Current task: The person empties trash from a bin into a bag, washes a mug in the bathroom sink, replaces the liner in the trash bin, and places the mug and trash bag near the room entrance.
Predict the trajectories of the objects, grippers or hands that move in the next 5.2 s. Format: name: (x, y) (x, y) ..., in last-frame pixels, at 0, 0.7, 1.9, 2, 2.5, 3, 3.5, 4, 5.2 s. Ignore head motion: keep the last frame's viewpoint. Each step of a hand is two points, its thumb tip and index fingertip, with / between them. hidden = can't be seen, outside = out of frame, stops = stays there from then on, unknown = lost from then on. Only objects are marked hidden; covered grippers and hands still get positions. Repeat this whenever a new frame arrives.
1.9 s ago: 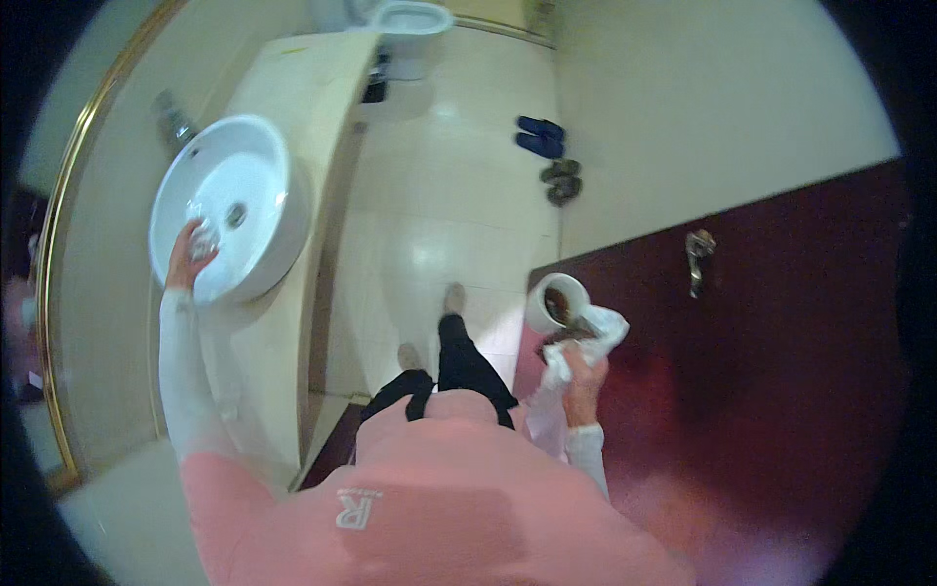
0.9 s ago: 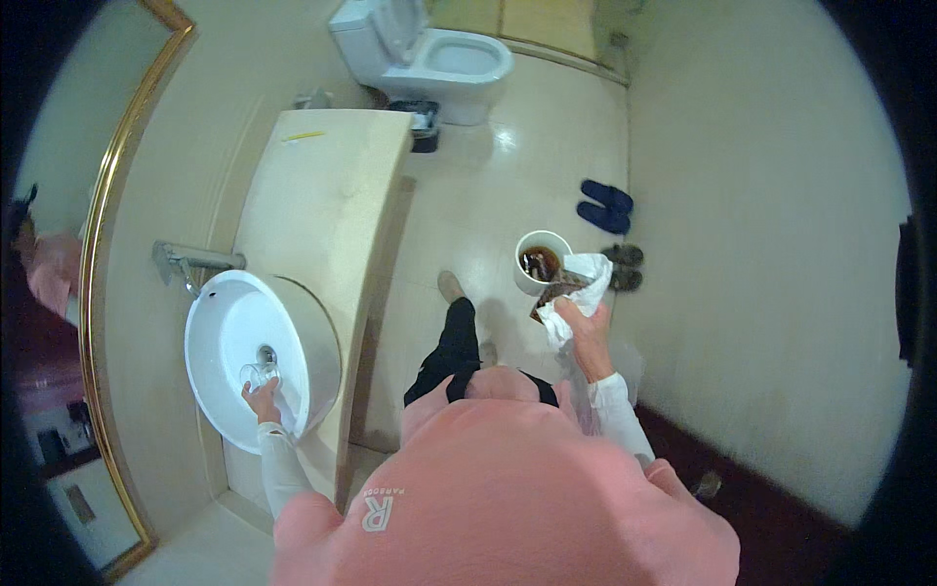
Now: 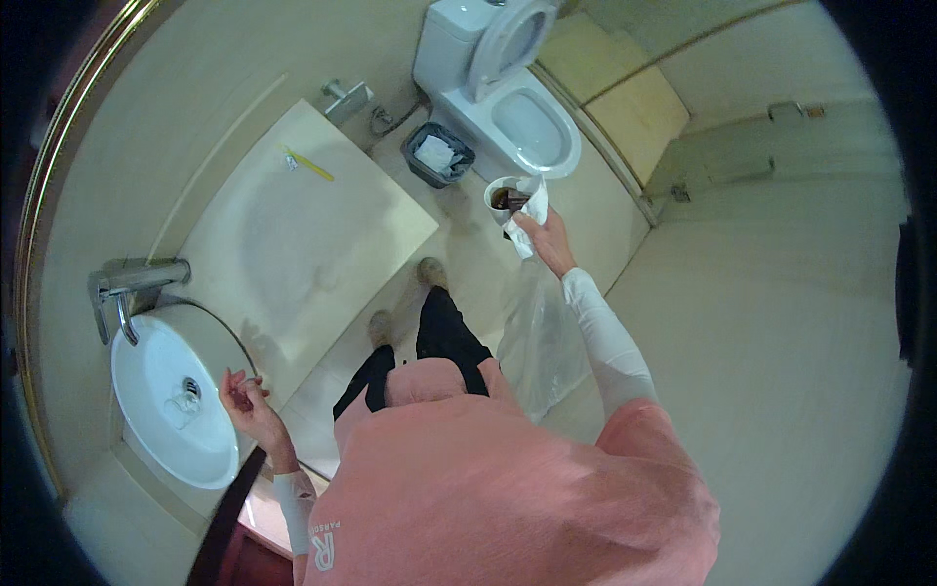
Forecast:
white ceramic mug: (507, 199) hidden (457, 200) (437, 211) (382, 296) (380, 288) (368, 330) (370, 328) (322, 421)
crumpled white tissue and brown wrapper: (529, 214) (478, 166) (501, 185) (505, 181) (444, 176) (406, 151) hidden hidden hidden
clear plastic trash bag: (539, 344) (526, 242) hidden hidden hidden (458, 169) (418, 174) (427, 187) (316, 254)
yellow toothbrush: (309, 164) (309, 164) (309, 164) (309, 164) (309, 164) (309, 164) (298, 196) (430, 224) hidden
left hand: (246, 383)/(226, 371) (359, 386)/(341, 382) (472, 221)/(448, 187) (457, 231)/(429, 200) (408, 297)/(378, 294) (411, 291)/(371, 284) (397, 329)/(358, 326) (398, 334)/(366, 322) (350, 410)/(314, 422)
right hand: (519, 215)/(520, 204) (474, 162)/(475, 165) (502, 206)/(494, 203) (503, 199)/(495, 197) (455, 167)/(444, 186) (379, 187)/(381, 180) (305, 197)/(309, 197) (421, 207)/(425, 212) (278, 219)/(277, 218)

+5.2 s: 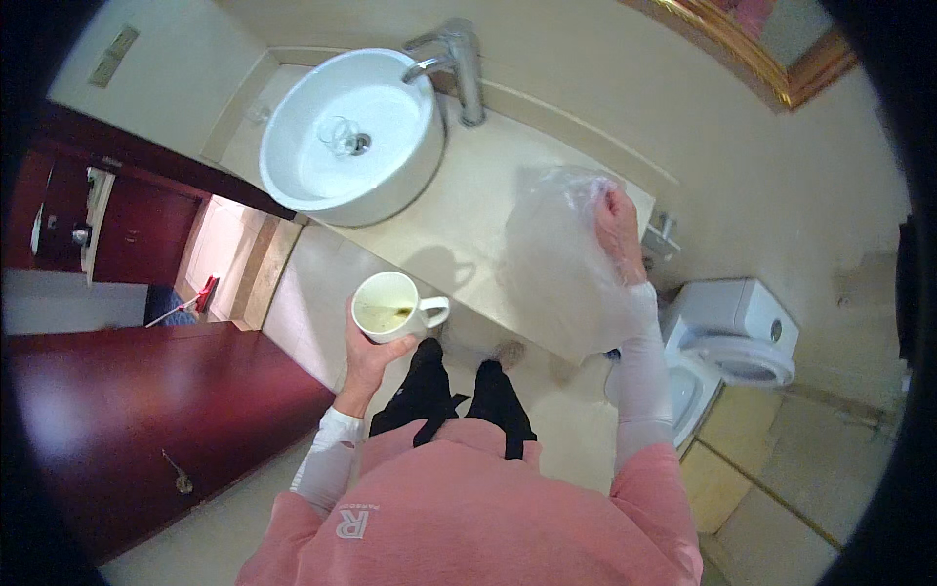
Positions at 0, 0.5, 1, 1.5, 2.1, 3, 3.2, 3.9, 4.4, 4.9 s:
white ceramic mug: (388, 308) (328, 168) (398, 128) (405, 122) (405, 114) (405, 135) (410, 134) (401, 122) stops
clear plastic trash bag: (564, 249) (574, 195) stops
left hand: (413, 340)/(381, 296) (340, 186)/(312, 156) (397, 145)/(380, 115) (404, 140)/(387, 108) (386, 132)/(392, 99) (431, 102)/(434, 106) (413, 97)/(417, 100) (401, 97)/(410, 110) (394, 97)/(402, 113) (396, 94)/(411, 109)
right hand: (590, 196)/(589, 194) (430, 62)/(449, 40) (424, 38)/(433, 31) (446, 159)/(447, 150) (398, 123)/(414, 122) (391, 143)/(401, 139) (403, 141)/(406, 140) (386, 107)/(393, 111) (362, 150)/(376, 133) (362, 133)/(374, 115)

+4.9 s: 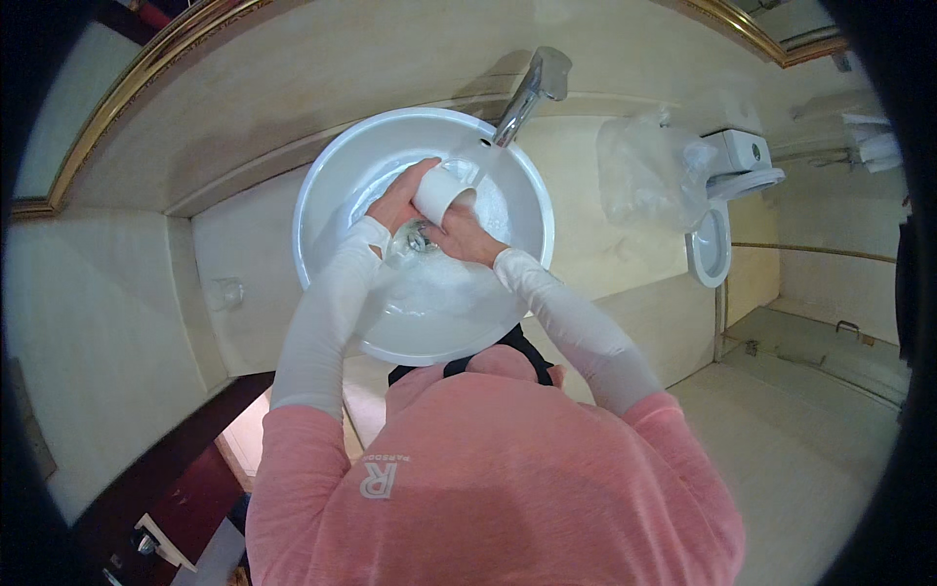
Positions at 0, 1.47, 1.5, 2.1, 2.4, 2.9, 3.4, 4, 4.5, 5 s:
white ceramic mug: (442, 195) (476, 222) (474, 229) (451, 282) stops
clear drinking glass: hidden (392, 245) (397, 249) (461, 191) (461, 189) (458, 168) (452, 180) (447, 184) (447, 197) (457, 205)
left hand: (425, 161)/(442, 167) (407, 245)/(393, 222) (408, 260)/(394, 235) (449, 193)/(456, 176) (460, 167)/(468, 164) (444, 170)/(452, 166) (444, 158)/(458, 158) (432, 161)/(447, 167) (438, 175)/(444, 175) (414, 197)/(418, 197)
right hand: (427, 229)/(421, 201) (471, 253)/(473, 242) (472, 262)/(473, 251) (460, 228)/(454, 206) (463, 184)/(466, 176) (469, 168)/(461, 174) (451, 180)/(453, 174) (453, 187)/(458, 180) (447, 186)/(454, 182) (469, 180)/(471, 167)

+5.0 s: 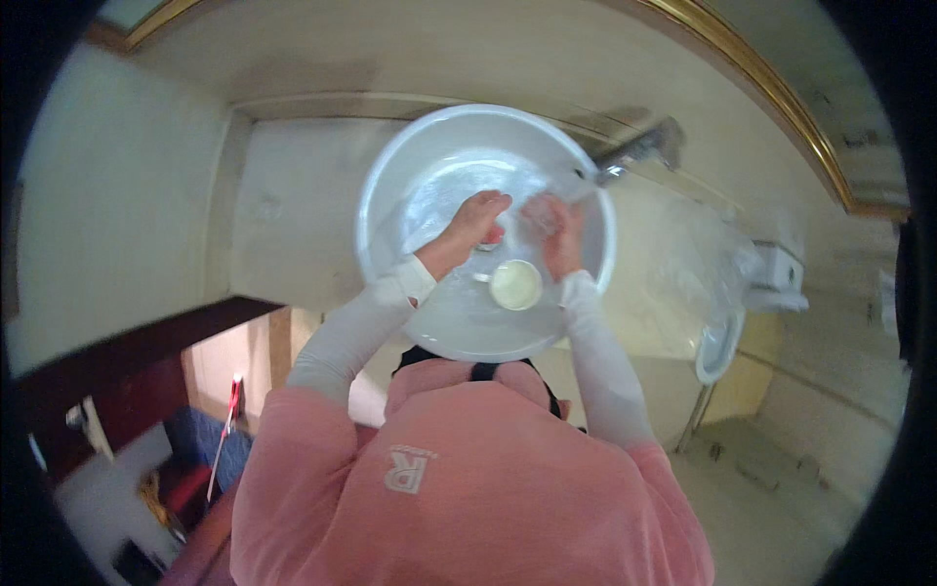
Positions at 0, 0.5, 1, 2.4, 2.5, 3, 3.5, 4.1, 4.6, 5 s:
clear drinking glass: (539, 220) (572, 218) (551, 232) (525, 254) (525, 254) (525, 254) (525, 254) (525, 254) (525, 254) (533, 226)
clear drinking glass: (263, 209) (263, 209) (261, 186) (533, 193) (534, 193) (555, 183) (570, 196) (546, 203) (546, 199) (480, 171)
left hand: (504, 195)/(501, 197) (288, 203)/(247, 223) (259, 185)/(233, 189) (520, 160)/(527, 173) (522, 162)/(531, 179) (539, 175)/(557, 164) (558, 179)/(565, 188) (541, 194)/(551, 195) (551, 185)/(538, 181) (494, 194)/(491, 149)
right hand: (557, 203)/(558, 192) (600, 206)/(560, 203) (555, 215)/(579, 211) (540, 192)/(529, 185) (525, 202)/(527, 195) (566, 205)/(555, 196) (557, 198)/(559, 189) (542, 203)/(554, 191) (553, 246)/(571, 230) (547, 235)/(550, 227)

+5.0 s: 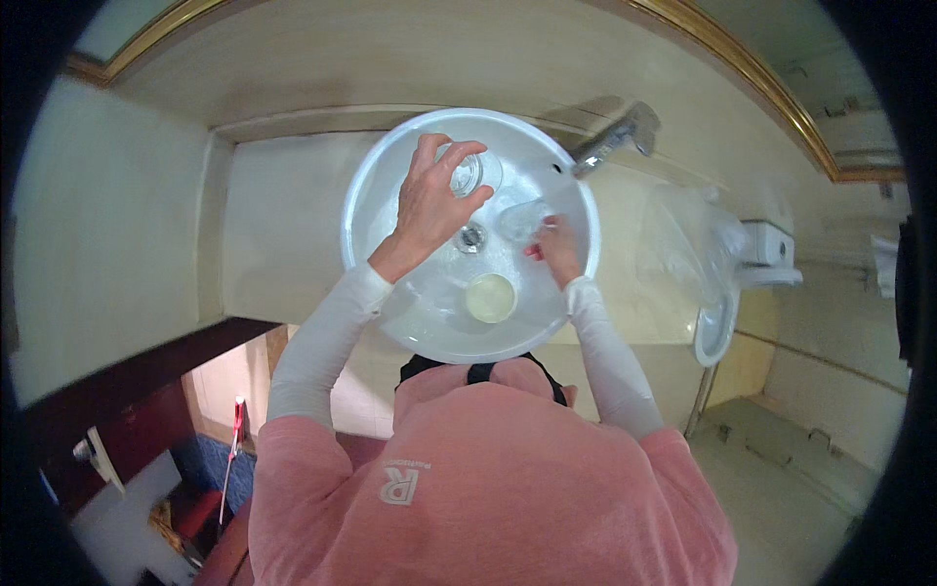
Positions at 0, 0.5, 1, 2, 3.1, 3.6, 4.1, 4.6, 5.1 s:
white ceramic mug: (490, 297) (490, 297) (490, 297) (490, 297) (524, 205) (532, 203) (515, 214) (527, 222) (549, 226)
clear drinking glass: (524, 223) (526, 221) (534, 229) (255, 189) (251, 197) stops
clear drinking glass: (467, 170) (265, 168) (263, 149) (252, 163) stops
left hand: (483, 192)/(477, 147) (279, 170)/(255, 154) (273, 148)/(245, 140) (264, 195)/(243, 179) (519, 191)/(514, 188) (526, 180)/(531, 182) (495, 225)/(498, 203) (530, 241)/(525, 192) (506, 198)/(520, 199)
right hand: (539, 231)/(541, 223) (542, 226)/(540, 220) (546, 244)/(547, 232) (495, 269)/(503, 218) (522, 201)/(549, 191) (551, 211)/(528, 213) (534, 222)/(535, 212) (538, 214)/(541, 202) (543, 243)/(548, 227)

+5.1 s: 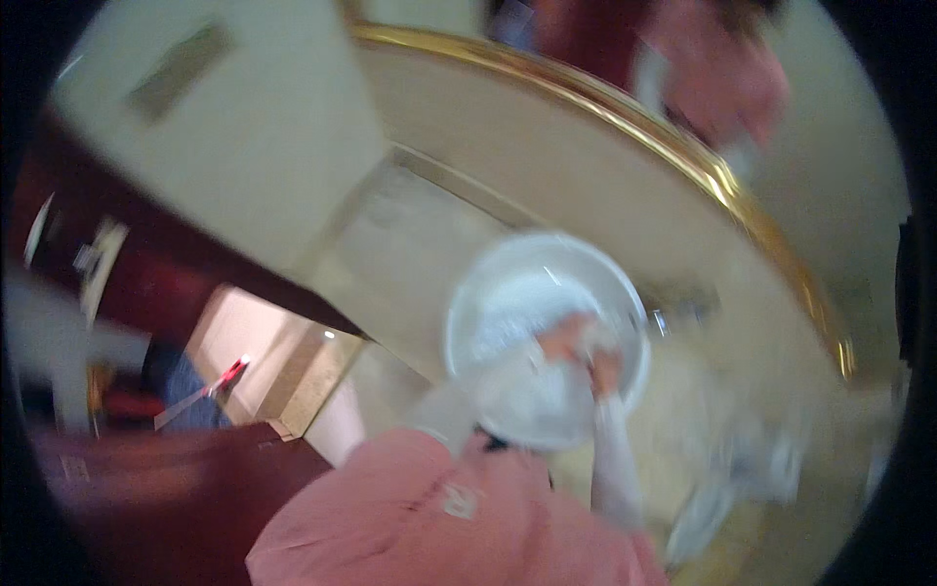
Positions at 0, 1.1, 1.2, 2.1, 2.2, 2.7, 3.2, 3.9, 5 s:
white ceramic mug: (594, 341) (581, 280) (594, 305) (623, 422) (622, 424) (631, 439) (631, 439) hidden hidden
left hand: (570, 302)/(580, 312) (583, 277)/(574, 242) (591, 292)/(585, 261) (655, 446)/(659, 420) (662, 453)/(668, 429) (696, 517)/(706, 506) (651, 512)/(653, 505) (651, 475)/(646, 473) (650, 471)/(649, 473)
right hand: (583, 361)/(593, 349) (582, 316)/(630, 306) (585, 327)/(613, 316) (615, 426)/(632, 416) (612, 427)/(628, 419) (670, 501)/(677, 496) (640, 527)/(640, 525) (658, 480)/(658, 478) (651, 483)/(648, 483)

